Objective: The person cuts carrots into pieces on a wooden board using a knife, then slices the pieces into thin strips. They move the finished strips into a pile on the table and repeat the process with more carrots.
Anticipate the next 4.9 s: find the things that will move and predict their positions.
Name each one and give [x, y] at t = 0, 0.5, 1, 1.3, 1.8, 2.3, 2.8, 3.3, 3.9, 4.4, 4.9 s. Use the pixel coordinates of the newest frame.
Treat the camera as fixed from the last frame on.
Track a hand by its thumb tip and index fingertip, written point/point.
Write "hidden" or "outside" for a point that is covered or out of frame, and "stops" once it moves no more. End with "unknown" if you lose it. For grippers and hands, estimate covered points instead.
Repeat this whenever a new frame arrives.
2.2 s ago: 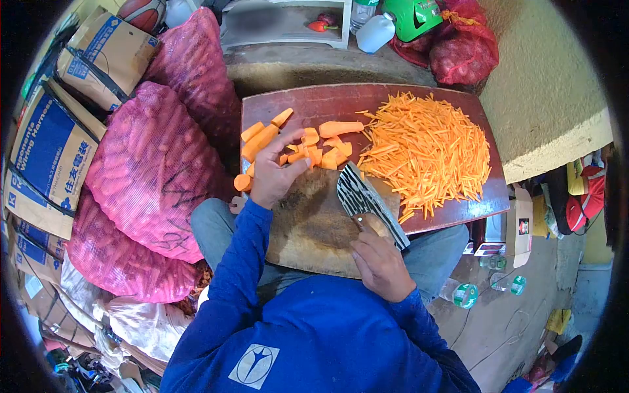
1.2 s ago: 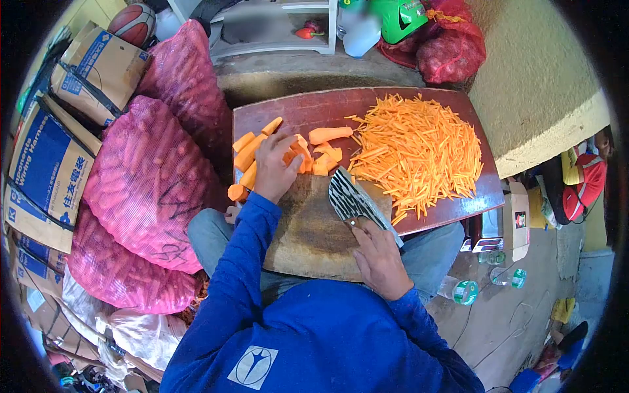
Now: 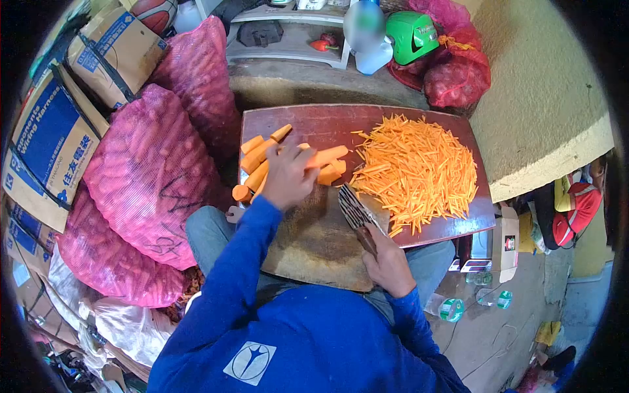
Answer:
cleaver with striped blade and wooden handle: [357, 213] [362, 217] [337, 224] [335, 225] [339, 224] [335, 220] [331, 222] [329, 224] [327, 223] [330, 220] [332, 218]
peeled tapered carrot: [325, 156] [315, 219] [327, 225] stops
left hand: [315, 169]/[314, 152] [307, 234]/[306, 214] [321, 245]/[314, 224] stops
right hand: [367, 254]/[369, 224] [370, 252]/[374, 224] [349, 260]/[352, 235] [345, 259]/[348, 236] [352, 257]/[353, 238] [344, 253]/[347, 231] [341, 255]/[342, 234] [340, 259]/[342, 235] [339, 254]/[340, 229] [343, 256]/[342, 234] [344, 256]/[345, 234]

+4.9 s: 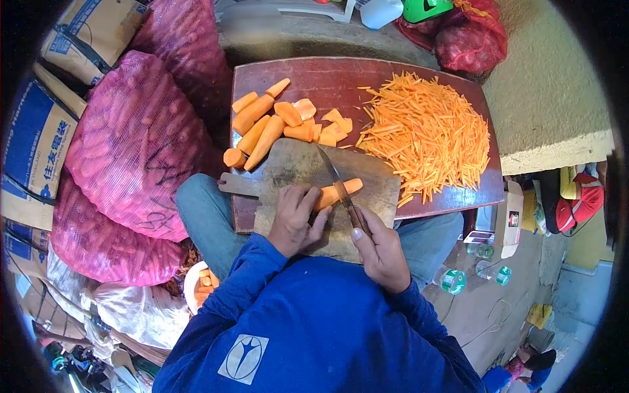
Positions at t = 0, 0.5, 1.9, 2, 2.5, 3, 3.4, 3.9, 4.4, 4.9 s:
cleaver with striped blade and wooden handle: [340, 187] [337, 190] [362, 193] [360, 190] [361, 191] [355, 192] [356, 194] [348, 197] [347, 197] [377, 192]
peeled tapered carrot: [336, 193] [334, 193] [324, 133] [313, 113] [300, 93] [293, 92] stops
slim yellowish peeled carrot: [254, 135] [254, 135] [254, 135] [254, 135] [254, 135] [254, 135] [254, 135] [257, 122] [252, 118] [325, 190]
left hand: [323, 211]/[319, 190] [320, 214]/[317, 181] [328, 143]/[336, 115] [319, 118]/[325, 94] [301, 97]/[305, 84] [240, 140]/[233, 124] [253, 154]/[242, 136] [257, 131]/[244, 120] [238, 128]/[227, 122] [315, 205]/[309, 192]
right hand: [354, 230]/[354, 205] [348, 229]/[348, 206] [367, 228]/[371, 207] [366, 228]/[370, 205] [366, 230]/[370, 207] [361, 231]/[365, 207] [360, 233]/[365, 207] [354, 236]/[360, 210] [354, 236]/[360, 210] [382, 226]/[383, 205]

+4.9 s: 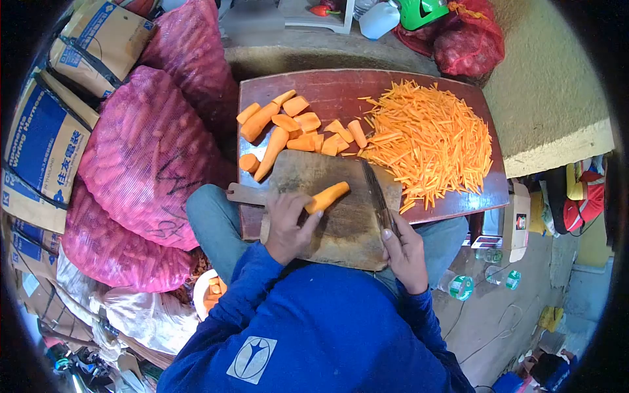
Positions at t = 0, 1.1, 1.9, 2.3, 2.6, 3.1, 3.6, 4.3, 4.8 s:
cleaver with striped blade and wooden handle: [377, 198] [339, 206] [346, 201] [366, 200] stops
slim yellowish peeled carrot: [326, 197] [332, 202] [312, 192] [313, 175] [260, 142] stops
thick peeled carrot: [259, 121] [259, 121] [259, 121] [259, 121] [259, 121] [259, 121] [259, 121] [259, 121] [270, 106]
yellowish carrot tip piece: hidden hidden [340, 160] [350, 142] stops
left hand: [318, 213]/[311, 200] [321, 220]/[318, 204] [318, 211]/[302, 167] [311, 188]/[317, 162] [264, 152]/[260, 126] [265, 155]/[253, 135] [260, 142]/[247, 127] [264, 126]/[254, 116] [263, 120]/[256, 106]
right hand: [382, 231]/[384, 211] [355, 247]/[355, 225] [357, 242]/[355, 226] [376, 233]/[370, 225] [373, 234]/[369, 221] [374, 232]/[371, 219] stops

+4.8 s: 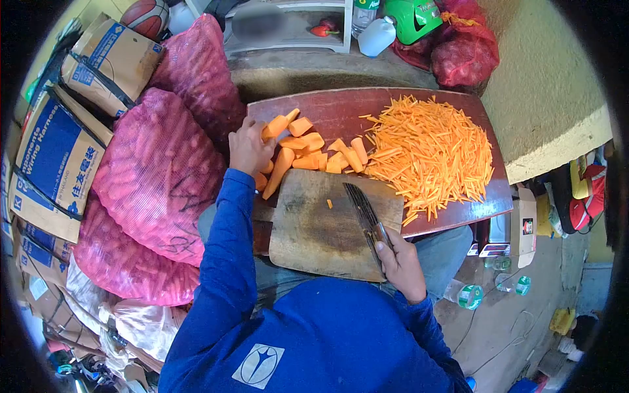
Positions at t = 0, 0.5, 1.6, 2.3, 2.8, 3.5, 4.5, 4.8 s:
cleaver with striped blade and wooden handle: [365, 215] [368, 216] [374, 215] [374, 215] [374, 215] [374, 215] [372, 208] [376, 208]
thick peeled carrot: [273, 129] [330, 210] [330, 215] [329, 213] [325, 213] [321, 212] [320, 214] [315, 215]
left hand: [270, 141]/[263, 127] [327, 225]/[322, 204] [321, 225]/[317, 205] [322, 225]/[317, 205] [321, 225]/[317, 204] [322, 226]/[316, 204] [317, 235]/[304, 201] [313, 236]/[300, 205]
right hand: [378, 244]/[377, 230] [380, 242]/[379, 230] [431, 333]/[418, 336] [399, 343]/[389, 345] [404, 331]/[396, 332] [411, 315]/[406, 317] [376, 258]/[380, 225] [382, 252]/[384, 223]

